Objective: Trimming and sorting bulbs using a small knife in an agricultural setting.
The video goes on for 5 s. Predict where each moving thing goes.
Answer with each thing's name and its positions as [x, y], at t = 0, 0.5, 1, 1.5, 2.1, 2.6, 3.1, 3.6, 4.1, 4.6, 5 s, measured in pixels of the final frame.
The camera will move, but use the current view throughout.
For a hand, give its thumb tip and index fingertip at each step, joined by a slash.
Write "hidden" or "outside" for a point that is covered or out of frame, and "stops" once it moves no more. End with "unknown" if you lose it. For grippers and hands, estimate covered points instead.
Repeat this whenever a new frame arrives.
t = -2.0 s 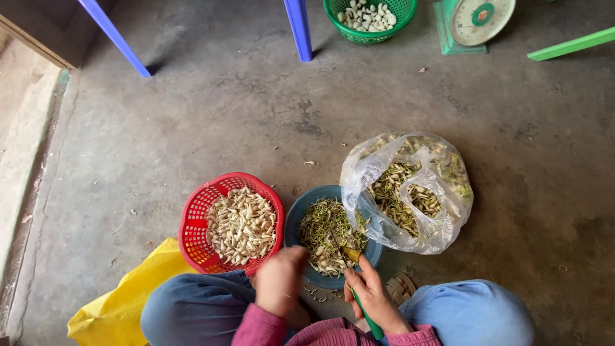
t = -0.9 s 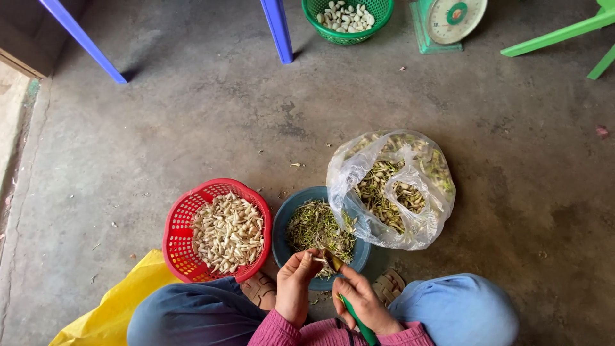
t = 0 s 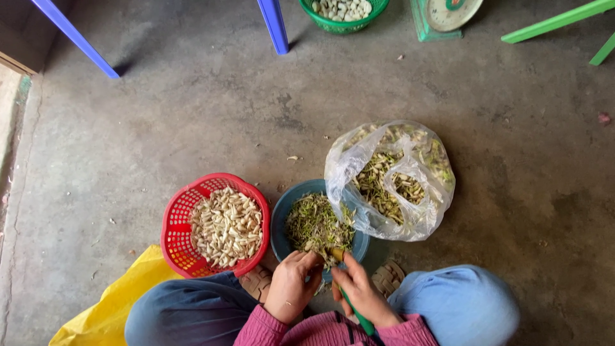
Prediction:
small green-handled knife: [346, 292] [361, 277] [356, 275] [345, 284] [342, 285] [342, 284] [344, 283] [348, 276] [340, 285] [340, 288] [349, 299]
left hand: [318, 274]/[320, 266] [297, 251]/[298, 252] [315, 258]/[314, 252] [305, 254]/[309, 251] [308, 258]/[313, 254] [310, 260]/[319, 255] [310, 258]/[320, 253] [312, 258]/[319, 250] [314, 258]/[318, 252] [316, 259]/[314, 256] [322, 268]/[323, 267]
right hand: [333, 273]/[328, 248] [359, 262]/[346, 266] [347, 265]/[342, 239] [343, 271]/[322, 252] [340, 275]/[320, 251] [336, 270]/[321, 254] [340, 271]/[324, 245] [347, 262]/[328, 255] [336, 273]/[329, 239] [331, 273]/[326, 246] [336, 270]/[333, 253]

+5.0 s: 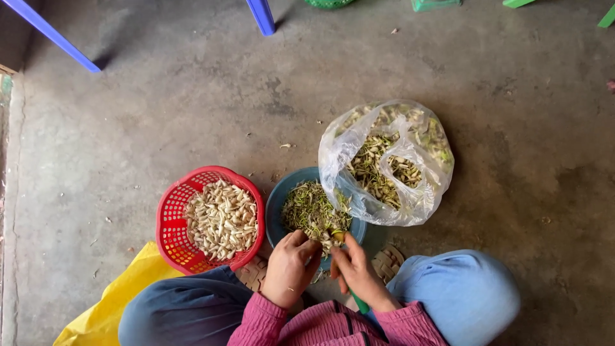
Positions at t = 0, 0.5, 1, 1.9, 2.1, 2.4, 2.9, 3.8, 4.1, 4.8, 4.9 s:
small green-handled knife: [347, 280] [344, 260] [342, 261] [338, 269] [341, 271] [338, 276] [339, 279] [338, 280] [343, 268] [336, 280] [336, 279]
small white bulb: hidden hidden hidden [319, 242] [305, 239] stops
left hand: [317, 252]/[318, 250] [304, 237]/[305, 230] [308, 235]/[307, 234] [317, 252]/[319, 243] [299, 245]/[298, 235] [306, 249]/[305, 246] [306, 249]/[305, 246] [306, 248]/[309, 240] [303, 250]/[308, 240] [309, 251]/[305, 238] [309, 252]/[306, 240]
right hand: [332, 252]/[329, 236] [340, 247]/[335, 234] [338, 247]/[340, 228] [333, 259]/[324, 244] [335, 257]/[323, 234] [333, 265]/[317, 241] [333, 267]/[317, 241] [327, 267]/[326, 233] [339, 254]/[325, 254] [328, 266]/[324, 232] [326, 266]/[323, 233]

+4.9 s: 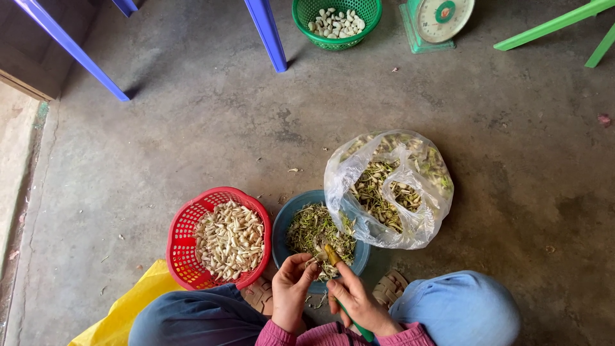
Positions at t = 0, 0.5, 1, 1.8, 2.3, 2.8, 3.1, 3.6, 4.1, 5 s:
small green-handled knife: [339, 297] [339, 296] [343, 290] [344, 306] [348, 281] [348, 284] [343, 294] stops
small white bulb: hidden hidden hidden hidden hidden [313, 252] [315, 260] stops
left hand: [315, 269]/[311, 257] [307, 264]/[307, 257] [311, 263]/[313, 254] [315, 281]/[320, 276] [310, 270]/[308, 273] [318, 256]/[316, 253] [315, 268]/[313, 258] [317, 271]/[316, 264] [319, 272]/[319, 266] [315, 271]/[312, 265]
right hand: [330, 282]/[329, 251] [334, 282]/[327, 250] [335, 275]/[329, 251] [332, 279]/[330, 259] [347, 265]/[337, 266] [346, 270]/[334, 252] [338, 282]/[323, 260] stops

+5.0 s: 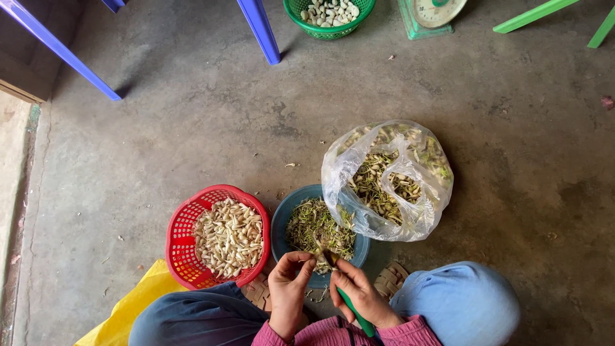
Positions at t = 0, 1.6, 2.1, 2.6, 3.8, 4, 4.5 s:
small green-handled knife: [340, 287] [343, 285] [348, 281] [354, 275] [357, 286] stops
left hand: [313, 265]/[310, 259] [304, 252]/[303, 251] unknown
right hand: [335, 276]/[322, 257] [340, 268]/[331, 248] [349, 267]/[346, 259] [350, 280]/[345, 241] [356, 279]/[342, 246] [355, 277]/[343, 245] [353, 275]/[355, 230]

